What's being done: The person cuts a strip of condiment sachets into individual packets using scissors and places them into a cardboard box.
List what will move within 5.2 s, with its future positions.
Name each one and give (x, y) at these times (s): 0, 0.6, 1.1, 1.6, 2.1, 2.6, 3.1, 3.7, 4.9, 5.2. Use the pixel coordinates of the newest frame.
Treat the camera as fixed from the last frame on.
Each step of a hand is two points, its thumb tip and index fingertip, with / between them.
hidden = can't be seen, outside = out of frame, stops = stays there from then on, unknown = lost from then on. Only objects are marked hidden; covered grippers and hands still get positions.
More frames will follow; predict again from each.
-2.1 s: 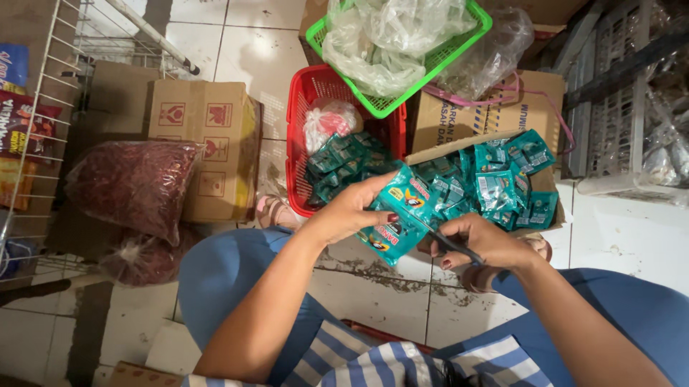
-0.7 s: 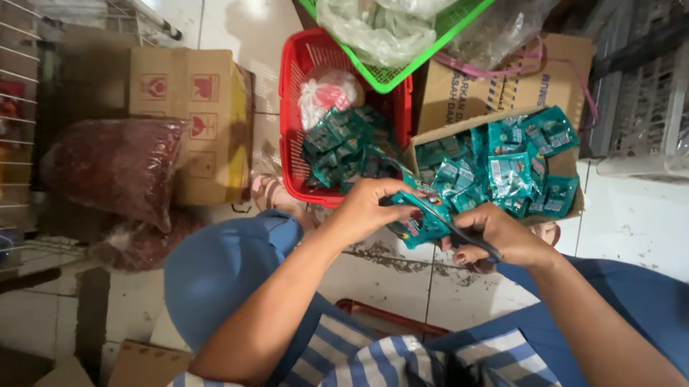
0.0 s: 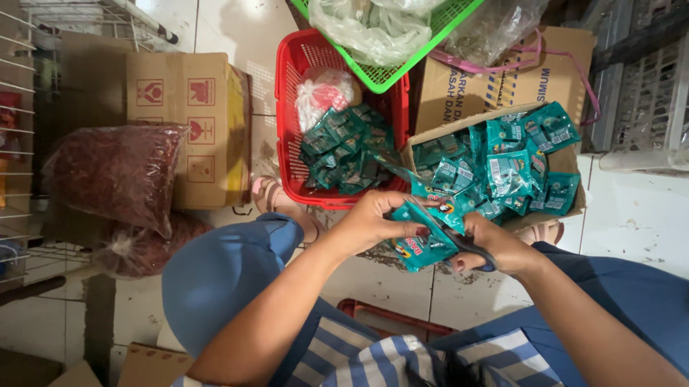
black-handled scissors: (451, 233) (440, 233) (485, 204) (490, 175) (492, 179) (471, 244) (460, 244) (460, 247) (456, 250) (452, 246)
strip of teal sachets: (428, 224) (422, 215) (431, 175) (447, 208) (422, 194) (391, 201) (400, 208) (400, 208) (406, 218) (407, 219)
left hand: (421, 232)/(435, 210) (417, 223)/(426, 200) (390, 179)/(395, 168) (442, 286)/(462, 266) (422, 227)/(419, 187) (375, 193)/(386, 173) (386, 196)/(398, 180) (385, 193)/(399, 178) (383, 181)/(403, 179) (395, 193)/(402, 184)
right hand: (447, 267)/(451, 253) (423, 256)/(425, 249) (461, 216)/(472, 211) (470, 178)/(456, 166) (452, 201)/(461, 168) (473, 286)/(454, 252) (462, 284)/(445, 255) (463, 287)/(445, 258) (449, 280)/(439, 256) (445, 276)/(443, 261)

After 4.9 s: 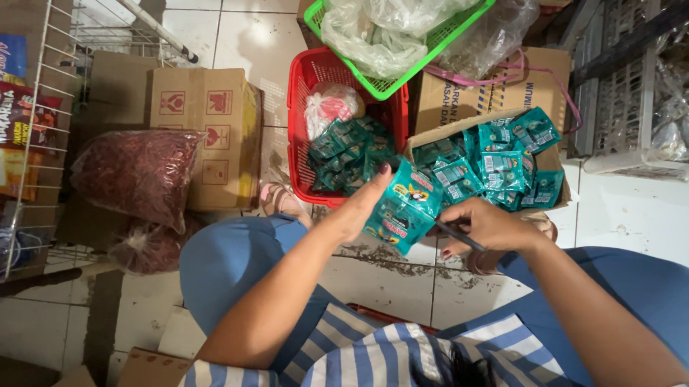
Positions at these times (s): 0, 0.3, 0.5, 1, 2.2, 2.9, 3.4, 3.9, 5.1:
black-handled scissors: (450, 231) (446, 228) (441, 224) (447, 229) (434, 209) (476, 188) (483, 139) (466, 168) (457, 217)
strip of teal sachets: (405, 204) (405, 205) (410, 200) (416, 208) (406, 213) (445, 198) (456, 178) (416, 184) (407, 178)
left hand: (383, 168)/(402, 171) (394, 178)/(401, 176) (411, 215)/(394, 179) (420, 225)/(399, 161) (415, 220)/(415, 187) (443, 230)/(439, 209) (427, 202)/(413, 171) (402, 182)/(400, 146) (396, 182)/(406, 147)
right hand: (444, 258)/(435, 238) (441, 255)/(439, 243) (443, 254)/(435, 239) (441, 255)/(434, 238) (427, 233)/(431, 226) (475, 173)/(457, 177) (462, 151)/(450, 153) (442, 176)/(447, 167) (450, 251)/(439, 223)

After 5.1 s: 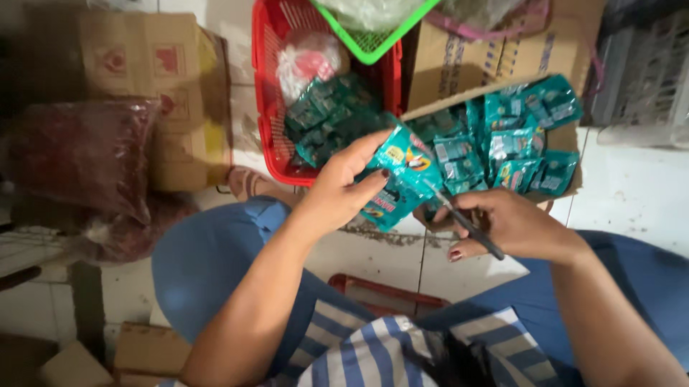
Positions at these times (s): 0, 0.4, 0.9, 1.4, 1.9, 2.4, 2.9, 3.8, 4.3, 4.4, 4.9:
black-handled scissors: (461, 218) (472, 226) (473, 234) (452, 219) (447, 214) (448, 224) (446, 219) (455, 192) (491, 186) (487, 172) (454, 170)
strip of teal sachets: (401, 175) (414, 177) (413, 208) (399, 217) (395, 214) (399, 222) (401, 209) (379, 162) (457, 213) (458, 204) (408, 193)
left hand: (387, 180)/(399, 135) (401, 182)/(410, 136) (404, 206)/(417, 163) (392, 213)/(401, 156) (388, 217)/(397, 159) (396, 230)/(405, 172) (397, 220)/(387, 152) (358, 178)/(359, 150) (453, 265)/(459, 229) (457, 271)/(466, 241) (399, 194)/(396, 163)
right hand: (451, 261)/(438, 224) (459, 268)/(446, 225) (463, 267)/(455, 241) (447, 250)/(438, 230) (435, 247)/(433, 227) (425, 247)/(425, 234) (422, 239)/(421, 224) (439, 219)/(444, 213) (477, 174)/(460, 168) (467, 160)/(460, 148) (432, 182)/(438, 156)

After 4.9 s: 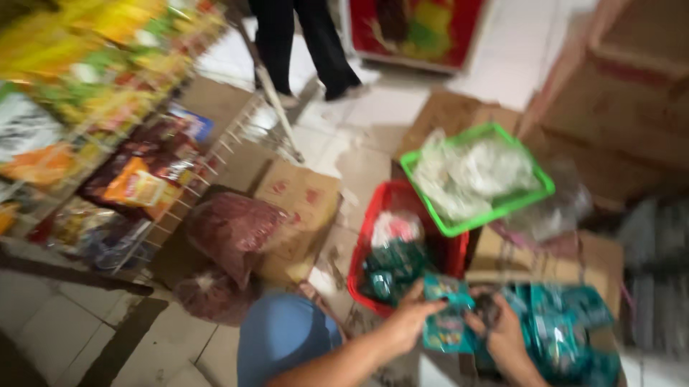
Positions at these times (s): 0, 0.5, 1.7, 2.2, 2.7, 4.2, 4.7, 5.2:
black-handled scissors: (486, 310) (509, 361) (489, 358) (485, 362) (480, 356) (518, 330) (520, 305) (511, 300)
strip of teal sachets: (447, 313) (432, 304) (435, 314) (442, 325) (447, 325) (434, 279) (482, 324) (460, 298)
left hand: (442, 303)/(443, 282) (424, 303)/(430, 271) (429, 314)/(441, 282) (441, 333)/(453, 297) (444, 334)/(452, 280) (429, 293)/(431, 277) (461, 383)/(480, 344) (448, 298)/(449, 262)
right hand: (467, 314)/(474, 295) outside/(490, 367) (480, 382)/(475, 368) (473, 386)/(468, 367) (471, 380)/(474, 367) (500, 338)/(510, 336) (501, 307)/(499, 292) (479, 305)/(490, 273)

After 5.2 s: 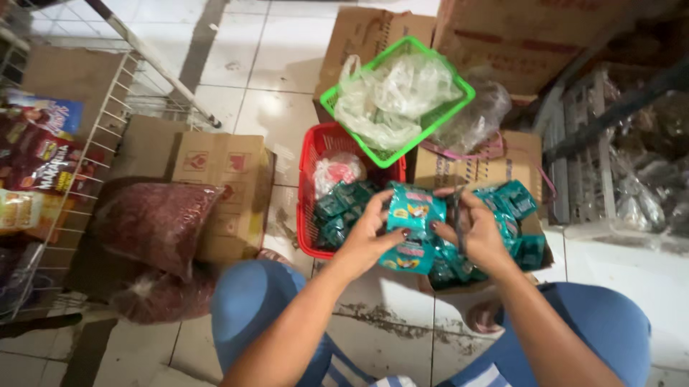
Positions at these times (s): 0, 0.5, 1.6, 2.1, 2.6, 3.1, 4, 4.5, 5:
black-handled scissors: (459, 215) (446, 243) (438, 251) (434, 253) (432, 254) (430, 249) (434, 252) (430, 250) (431, 233)
strip of teal sachets: (412, 226) (379, 207) (387, 220) (388, 226) (393, 232) (395, 231) (400, 241) (402, 240) (398, 208)
left hand: (401, 229)/(396, 193) (369, 210)/(366, 178) (376, 221)/(383, 191) (379, 229)/(388, 194) (383, 234)/(392, 199) (389, 234)/(397, 199) (398, 237)/(401, 223) (401, 238)/(407, 225) (380, 222)/(382, 210)
right hand: (431, 227)/(436, 194) (440, 273)/(434, 249) (433, 280)/(427, 260) (423, 278)/(428, 266) (419, 276)/(423, 267) (417, 268)/(420, 264) (423, 272)/(409, 257) (419, 272)/(416, 260) (425, 249)/(434, 246)

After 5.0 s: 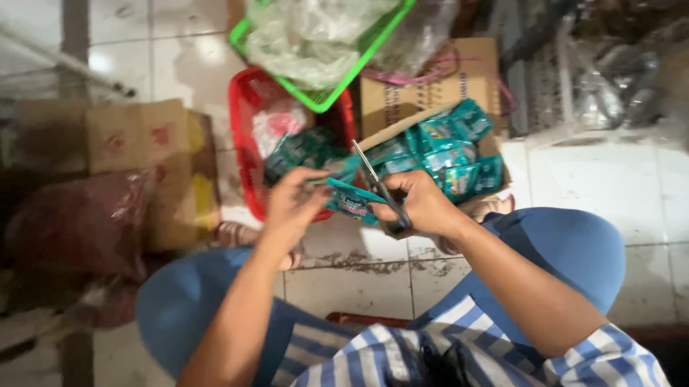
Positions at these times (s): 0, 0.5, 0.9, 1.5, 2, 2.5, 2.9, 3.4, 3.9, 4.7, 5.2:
black-handled scissors: (383, 191) (476, 161) (415, 153) (417, 219) (403, 239) (402, 237) (400, 236) (389, 237) (381, 230) (415, 173) (423, 155)
strip of teal sachets: (340, 172) (325, 175) (390, 195) (316, 206) (332, 218) (338, 218) (344, 222) (347, 225) (354, 224) (370, 203) (365, 197)
teal sachet packet: (354, 202) (414, 191) hidden hidden hidden hidden hidden hidden hidden hidden hidden
left hand: (324, 193)/(323, 179) (339, 223)/(331, 197) (365, 235)/(347, 196) (323, 223)/(306, 165) (332, 239)/(334, 173) (341, 242)/(346, 174) (348, 244)/(351, 176) (357, 246)/(358, 176) (360, 242)/(358, 180) (368, 263)/(374, 213) (360, 231)/(334, 178)
right hand: (379, 212)/(389, 205) (463, 156)/(457, 153) (395, 165)/(396, 150) (421, 254)/(403, 226) (409, 276)/(407, 248) (394, 266)/(395, 250) (392, 264)/(394, 247) (386, 265)/(394, 251) (373, 256)/(380, 245) (403, 184)/(395, 184) (400, 180)/(402, 166)

